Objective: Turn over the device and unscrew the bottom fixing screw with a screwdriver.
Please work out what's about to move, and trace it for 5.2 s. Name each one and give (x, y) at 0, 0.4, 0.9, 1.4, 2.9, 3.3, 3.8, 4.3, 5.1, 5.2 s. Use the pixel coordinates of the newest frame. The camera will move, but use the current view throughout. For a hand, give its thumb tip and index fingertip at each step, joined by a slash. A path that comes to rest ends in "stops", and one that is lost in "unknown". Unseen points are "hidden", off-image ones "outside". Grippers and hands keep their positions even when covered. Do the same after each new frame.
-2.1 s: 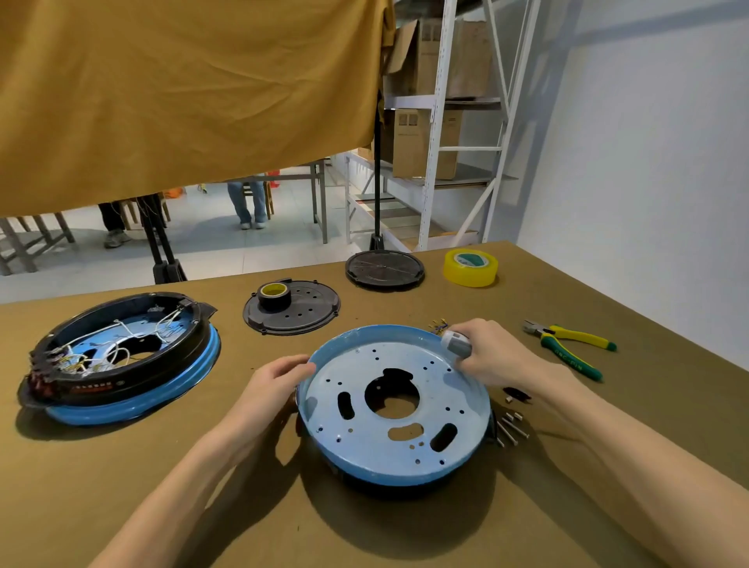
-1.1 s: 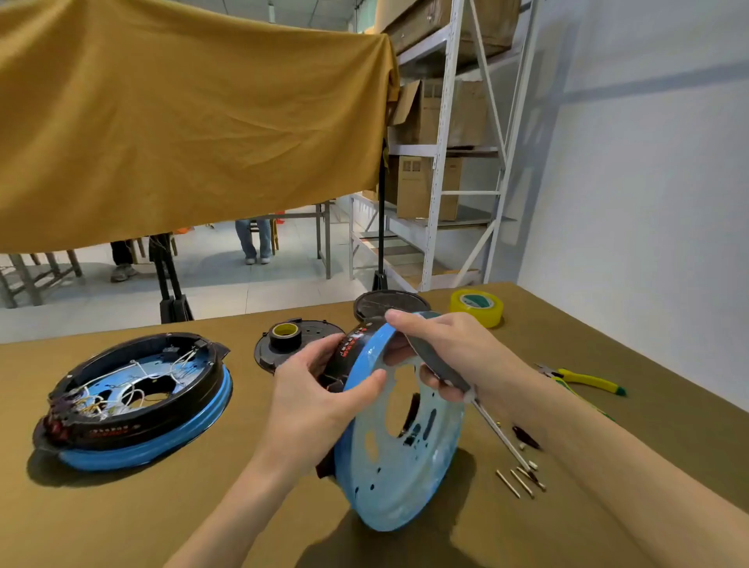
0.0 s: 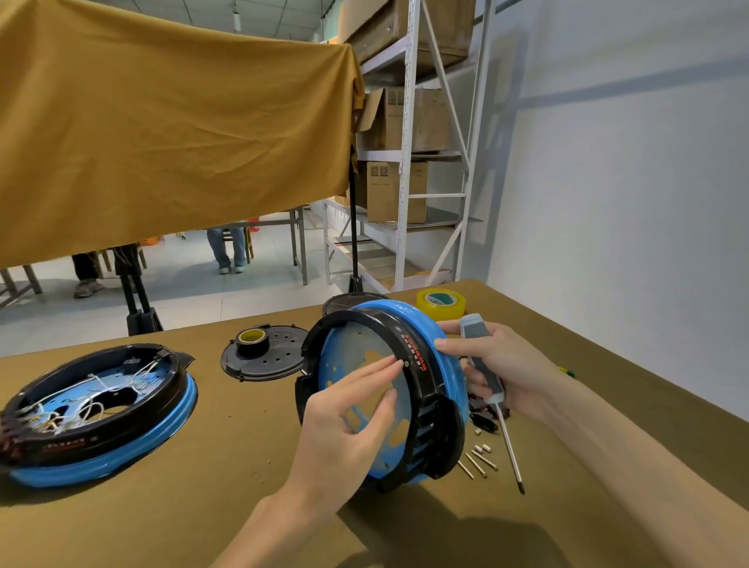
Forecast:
blue perforated metal plate: (384, 390) (414, 418) (374, 458) (382, 492) (396, 505) (393, 507) (396, 505) stops
black plastic casing ring: (377, 398) (354, 436) (279, 496) (298, 558) outside stops
gray-handled screwdriver: (494, 392) (441, 372) (364, 377) (326, 366) (310, 377) (304, 377) (308, 376) stops
small silver screw: hidden hidden hidden (305, 452) (314, 465) (311, 467) (312, 465) stops
left hand: (392, 394)/(400, 353) (345, 352)/(364, 365) (300, 420)/(307, 428) (301, 441)/(319, 469) (302, 441)/(315, 490) (297, 443)/(317, 490) (301, 440)/(319, 484) stops
right hand: (432, 341)/(429, 328) (367, 341)/(384, 345) (302, 344)/(308, 350) (312, 304)/(312, 343) (290, 300)/(297, 332) (315, 294)/(274, 334) (318, 293)/(282, 338) (306, 309)/(297, 340) (302, 304)/(299, 334) (321, 304)/(294, 330)

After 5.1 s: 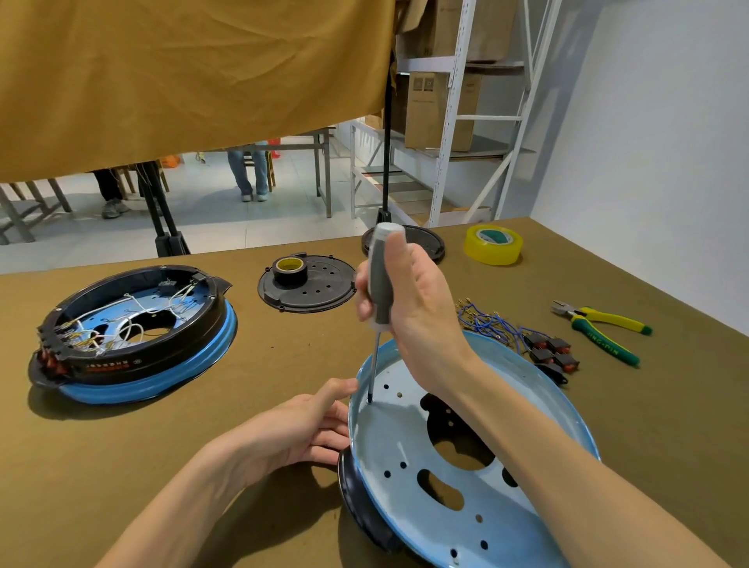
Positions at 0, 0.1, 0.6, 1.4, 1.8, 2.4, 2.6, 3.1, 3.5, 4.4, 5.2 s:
blue perforated metal plate: (465, 452) (465, 452) (465, 452) (478, 450) stops
right hand: (385, 223)/(366, 264) (401, 227)/(359, 259) (401, 209)/(351, 250) (389, 240)/(398, 262) (369, 244)/(419, 261) (322, 284)/(357, 265) (369, 303)/(354, 285) (375, 317)/(339, 279) (380, 316)/(340, 273) (345, 286)/(365, 255) (351, 285)/(378, 255)

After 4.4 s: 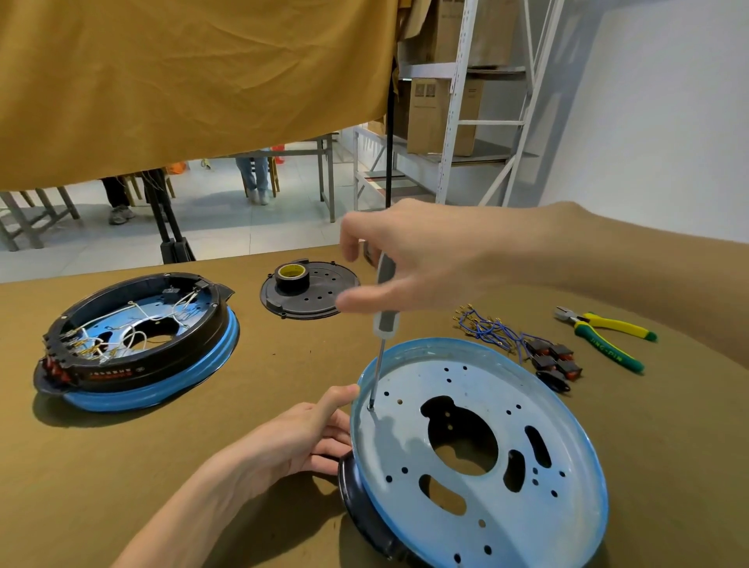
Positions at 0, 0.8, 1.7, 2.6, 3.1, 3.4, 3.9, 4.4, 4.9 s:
blue perforated metal plate: (477, 457) (476, 456) (475, 456) (474, 456) (474, 454) (469, 453) (390, 424) (405, 427) (444, 432)
black plastic casing ring: (365, 515) (365, 514) (363, 514) (363, 514) (362, 512) (359, 510) (336, 513) (310, 485) (359, 497)
gray-handled screwdriver: (384, 324) (388, 322) (382, 322) (388, 324) (398, 325) (433, 281) (493, 338) (481, 343) (519, 364)
small silver screw: (371, 409) (370, 407) (369, 407) (369, 407) (368, 407) (367, 403) (310, 383) (322, 384) hidden
left hand: (361, 386)/(371, 433) (361, 386)/(371, 433) (362, 385)/(373, 433) (361, 387)/(371, 435) (365, 386)/(370, 434) (362, 386)/(368, 434) (310, 361)/(311, 414) (314, 365)/(321, 425) (345, 364)/(358, 420)
right hand: (342, 296)/(363, 264) (349, 295)/(376, 264) (373, 306)/(354, 281) (354, 305)/(366, 266) (353, 291)/(386, 266) (435, 231)/(452, 267) (494, 342)/(503, 343) (479, 316)/(475, 317) (337, 380)/(352, 374)

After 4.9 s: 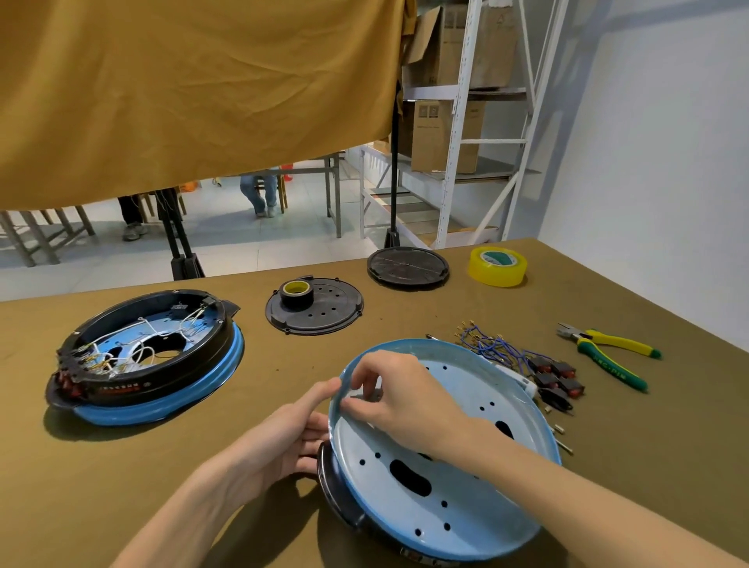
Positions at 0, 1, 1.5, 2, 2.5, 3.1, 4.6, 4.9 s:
blue perforated metal plate: (442, 450) (445, 449) (447, 448) (445, 446) (413, 429) (405, 413) (425, 410) (427, 419)
black plastic casing ring: (357, 515) (368, 522) (371, 524) (370, 522) (362, 512) (372, 493) (362, 473) (417, 493)
small metal nut: hidden hidden hidden hidden hidden hidden (319, 386) (370, 416)
left hand: (345, 381)/(357, 437) (348, 382)/(356, 436) (348, 381)/(358, 434) (346, 377)/(358, 431) (324, 376)/(332, 428) (318, 381)/(323, 428) (317, 394)/(322, 384) (374, 418)/(381, 405)
right hand: (337, 397)/(352, 391) (346, 393)/(343, 394) (342, 392)/(352, 386) (362, 355)/(362, 358) (517, 369)/(516, 379) (524, 377)/(521, 385) (349, 505)/(351, 455) (375, 414)/(363, 420)

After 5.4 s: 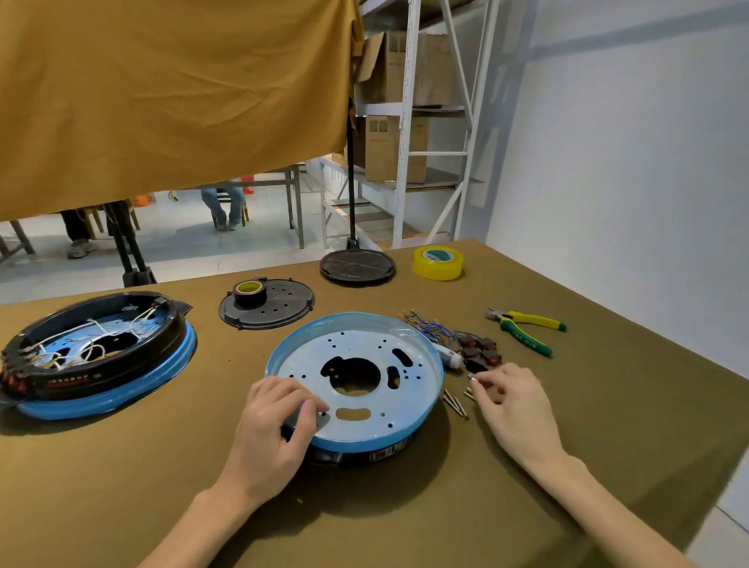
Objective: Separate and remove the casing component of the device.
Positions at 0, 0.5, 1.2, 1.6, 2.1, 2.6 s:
blue perforated metal plate: (355, 381) (354, 384) (300, 308) (237, 314) (303, 371) (288, 384)
black plastic casing ring: (357, 454) (357, 454) (354, 400) (391, 364) (393, 324) (367, 318)
left hand: (311, 395)/(324, 411) (338, 434)/(330, 426) (217, 304)/(254, 330) (200, 335)/(211, 325) (270, 382)/(262, 391) (283, 358)/(297, 355)
right hand: (475, 384)/(474, 381) (420, 379)/(419, 366) (372, 467)/(378, 440) (405, 400)/(412, 384) (411, 350)/(421, 342) (434, 273)/(428, 294)

